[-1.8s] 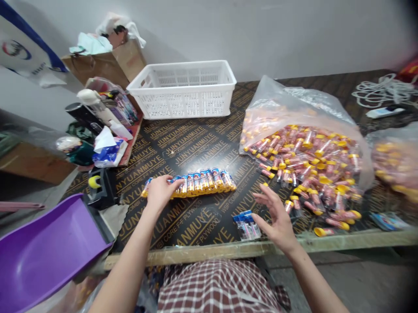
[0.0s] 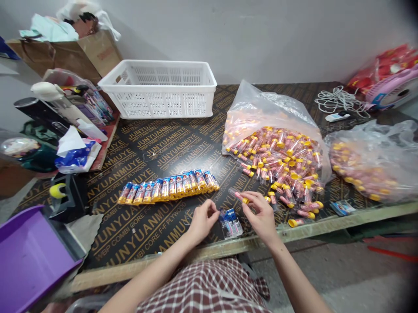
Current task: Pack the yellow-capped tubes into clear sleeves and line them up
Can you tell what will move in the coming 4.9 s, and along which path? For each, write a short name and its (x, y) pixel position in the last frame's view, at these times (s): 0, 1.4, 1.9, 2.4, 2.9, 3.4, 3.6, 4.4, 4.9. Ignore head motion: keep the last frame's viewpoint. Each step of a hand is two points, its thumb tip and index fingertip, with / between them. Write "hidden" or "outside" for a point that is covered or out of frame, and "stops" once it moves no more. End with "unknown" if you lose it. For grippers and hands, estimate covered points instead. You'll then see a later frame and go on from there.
yellow-capped tube: (239, 197) (215, 217) (219, 222) (192, 207) (145, 191) hidden hidden hidden hidden
clear sleeve with blue top: (221, 213) (213, 209) (219, 215) (194, 200) (145, 186) hidden hidden hidden hidden
yellow-capped tube: (248, 172) (248, 172) (248, 172) (248, 172) (246, 170) (245, 197) (248, 201) (229, 206) (221, 206)
clear sleeve with blue top: hidden hidden hidden hidden hidden hidden (226, 218) (203, 198) (204, 199)
left hand: (218, 214)/(216, 214) (219, 209)/(217, 206) (225, 218)/(224, 214) (199, 202)/(194, 201) (156, 181)/(149, 183) (225, 220)/(221, 217) (223, 218)/(222, 219) (204, 196)/(203, 197) (200, 193)/(201, 198)
right hand: (243, 202)/(239, 195) (225, 226)/(223, 199) (228, 233)/(222, 201) (227, 193)/(229, 172) (236, 172)/(241, 165) (239, 202)/(243, 188) (245, 205)/(244, 196) (237, 218)/(234, 206) (230, 220)/(227, 210)

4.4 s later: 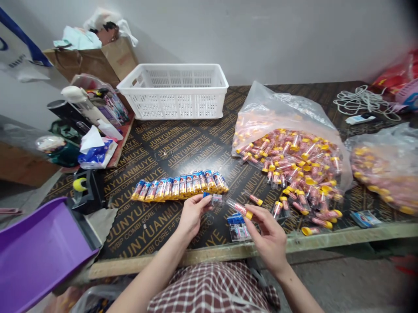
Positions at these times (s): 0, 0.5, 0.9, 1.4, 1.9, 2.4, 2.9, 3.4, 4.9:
yellow-capped tube: (239, 209) (231, 208) (225, 215) (229, 224) (229, 223) (226, 223) (199, 209) (147, 190) hidden
clear sleeve with blue top: (213, 199) (213, 199) (220, 204) (228, 216) (227, 217) (225, 217) (201, 203) (150, 185) hidden
yellow-capped tube: (255, 200) (255, 200) (255, 200) (255, 200) (255, 200) (255, 200) (255, 200) (255, 200) (241, 207)
left hand: (214, 197)/(212, 198) (210, 194)/(211, 199) (224, 206)/(223, 202) (234, 219)/(232, 220) (235, 220)/(232, 221) (233, 219)/(231, 220) (208, 206)/(204, 207) (154, 180)/(150, 186) (214, 198)/(211, 198)
right hand: (247, 221)/(245, 209) (240, 223)/(238, 212) (235, 225)/(231, 206) (235, 237)/(229, 205) (236, 237)/(232, 204) (235, 238)/(230, 204) (222, 229)/(231, 191) (248, 210)/(257, 185) (252, 222)/(249, 211)

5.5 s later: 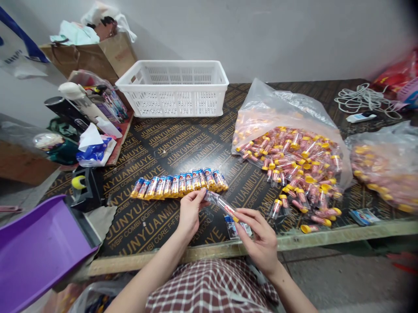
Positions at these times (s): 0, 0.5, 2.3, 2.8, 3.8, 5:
yellow-capped tube: (226, 207) (228, 208) (142, 189) hidden hidden hidden
clear sleeve with blue top: (211, 197) (209, 194) (143, 184) hidden hidden hidden
yellow-capped tube: (276, 208) (276, 208) hidden (274, 205) (256, 203) (223, 210)
clear sleeve with blue top: hidden hidden hidden hidden (227, 211) (209, 197)
left hand: (207, 190)/(207, 194) (206, 190)/(204, 194) (147, 182)/(141, 185) (224, 213)/(223, 211) (226, 211)/(218, 207) (217, 195)/(217, 195)

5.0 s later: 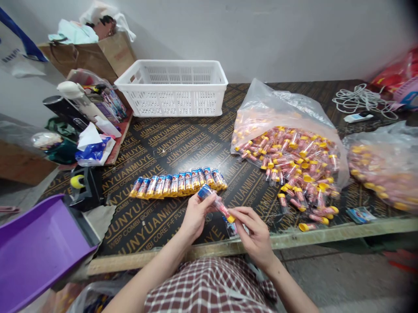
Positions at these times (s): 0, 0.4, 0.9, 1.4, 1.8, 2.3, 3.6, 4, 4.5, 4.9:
yellow-capped tube: (222, 209) (226, 217) (229, 219) (221, 214) (137, 185) hidden hidden hidden hidden hidden
clear sleeve with blue top: (208, 196) (224, 210) (227, 213) (220, 207) (137, 179) hidden hidden hidden hidden hidden
yellow-capped tube: (283, 202) (283, 202) (283, 202) (283, 202) (283, 202) (283, 202) (265, 201) (249, 201) (239, 200) (225, 202)
clear sleeve with blue top: hidden hidden hidden hidden hidden hidden (230, 219) (223, 202) (216, 193) (214, 194)
left hand: (216, 194)/(216, 194) (234, 216)/(232, 214) (233, 213)/(233, 215) (222, 206)/(221, 208) (141, 178)/(136, 178) (147, 175)/(145, 178) (228, 216)/(225, 217) (224, 205)/(217, 194) (212, 187)/(212, 190) (215, 189)/(213, 191)
right hand: (237, 222)/(228, 211) (235, 227)/(233, 195) (237, 233)/(230, 199) (231, 228)/(234, 193) (239, 211)/(245, 185) (254, 205)/(254, 190) (265, 199)/(264, 194) (256, 210)/(254, 201) (247, 215)/(247, 205) (239, 219)/(232, 208)

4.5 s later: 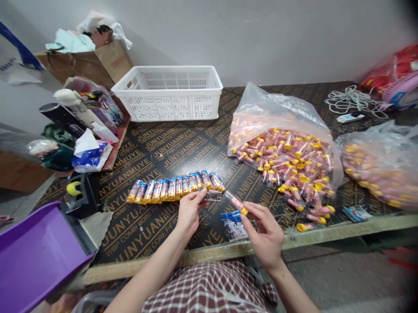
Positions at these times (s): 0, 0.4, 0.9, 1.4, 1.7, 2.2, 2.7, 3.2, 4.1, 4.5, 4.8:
yellow-capped tube: (236, 203) (221, 205) (227, 220) (225, 220) (206, 201) (179, 181) hidden hidden hidden hidden hidden
clear sleeve with blue top: (213, 196) (211, 197) (225, 213) (224, 213) (206, 194) (180, 176) hidden hidden hidden hidden hidden
stacked row of sleeved tubes: (176, 188) (176, 188) (176, 188) (176, 188) (176, 188) (176, 188) (178, 187) (179, 188) (171, 152) (158, 135) (150, 135)
left hand: (209, 190)/(209, 193) (211, 192)/(211, 194) (231, 212)/(228, 216) (232, 215)/(229, 218) (213, 195)/(207, 191) (189, 173)/(181, 171) (125, 193)/(131, 185) (154, 204)/(136, 186) (149, 162)/(136, 149) unknown
right hand: (244, 217)/(244, 207) (236, 221)/(229, 211) (234, 232)/(229, 200) (233, 233)/(231, 200) (231, 223)/(238, 191) (224, 208)/(225, 186) (214, 197)/(220, 171) (206, 193)/(218, 170) (192, 155)/(197, 139) (179, 137)/(182, 123) (173, 141)/(182, 123)

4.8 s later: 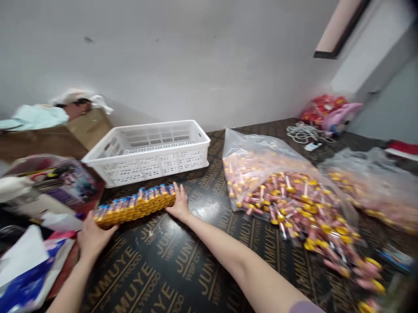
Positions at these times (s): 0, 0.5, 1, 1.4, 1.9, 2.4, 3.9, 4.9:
pile of loose yellow-capped tubes: (297, 209) (316, 212) (306, 213) (298, 217) (293, 221) (295, 217) (337, 247) (344, 254)
left hand: (120, 220)/(103, 209) (182, 232)/(179, 223) (246, 191)/(251, 185) (246, 190)/(233, 180) unknown
right hand: (166, 208)/(175, 183) (283, 191)/(274, 186) (256, 190)/(254, 185) (287, 210)/(283, 203) (414, 176)/(413, 175) (303, 195)/(300, 186) (302, 267)/(293, 252) (298, 290)/(281, 265)

